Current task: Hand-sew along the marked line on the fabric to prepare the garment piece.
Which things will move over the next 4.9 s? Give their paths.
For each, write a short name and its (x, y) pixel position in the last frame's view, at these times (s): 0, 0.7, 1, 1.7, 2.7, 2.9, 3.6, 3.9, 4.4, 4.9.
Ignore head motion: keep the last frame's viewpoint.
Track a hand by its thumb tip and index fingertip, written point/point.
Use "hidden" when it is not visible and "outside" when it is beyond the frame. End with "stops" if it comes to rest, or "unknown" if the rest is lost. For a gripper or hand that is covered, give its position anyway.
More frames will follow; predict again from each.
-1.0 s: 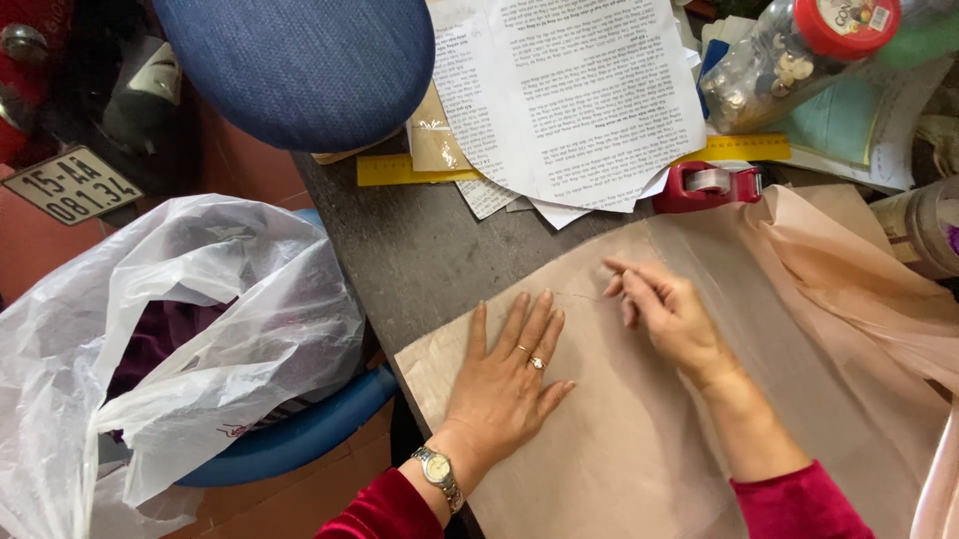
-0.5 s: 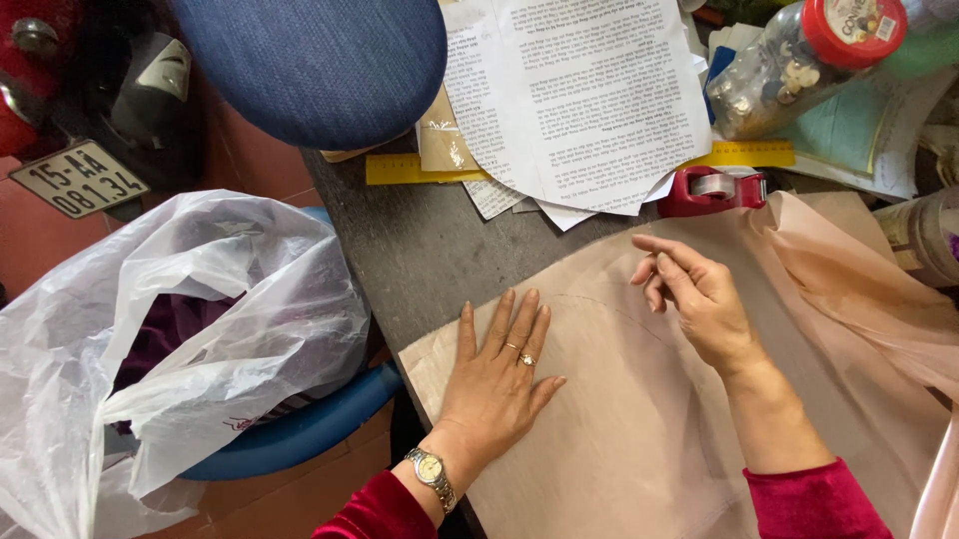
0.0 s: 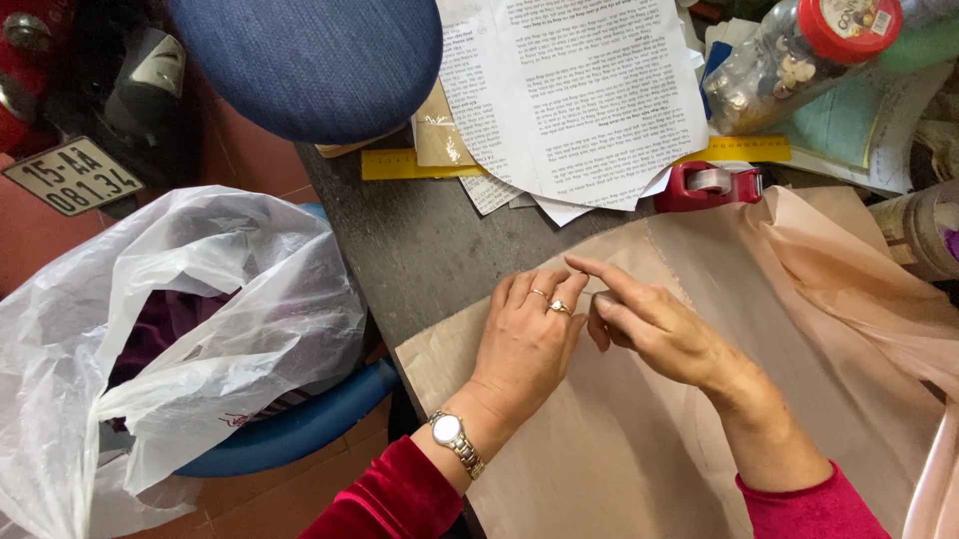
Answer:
sewing needle with thread: (590, 295) (584, 328) (587, 338) (622, 270) (531, 290) (530, 301) stops
left hand: (584, 322)/(582, 280) (575, 333)/(571, 325) (578, 347)/(575, 340) (578, 363)/(572, 296) (536, 393)/(536, 349) (545, 400)/(544, 347) (545, 387)/(539, 336) stops
right hand: (604, 301)/(566, 269) (590, 338)/(583, 332) (591, 342)/(583, 346) (637, 278)/(633, 277) (549, 288)/(551, 288) (537, 303)/(542, 306) (550, 301)/(550, 306) (545, 302)/(551, 306) (539, 300)/(550, 301) (540, 302)/(551, 295)

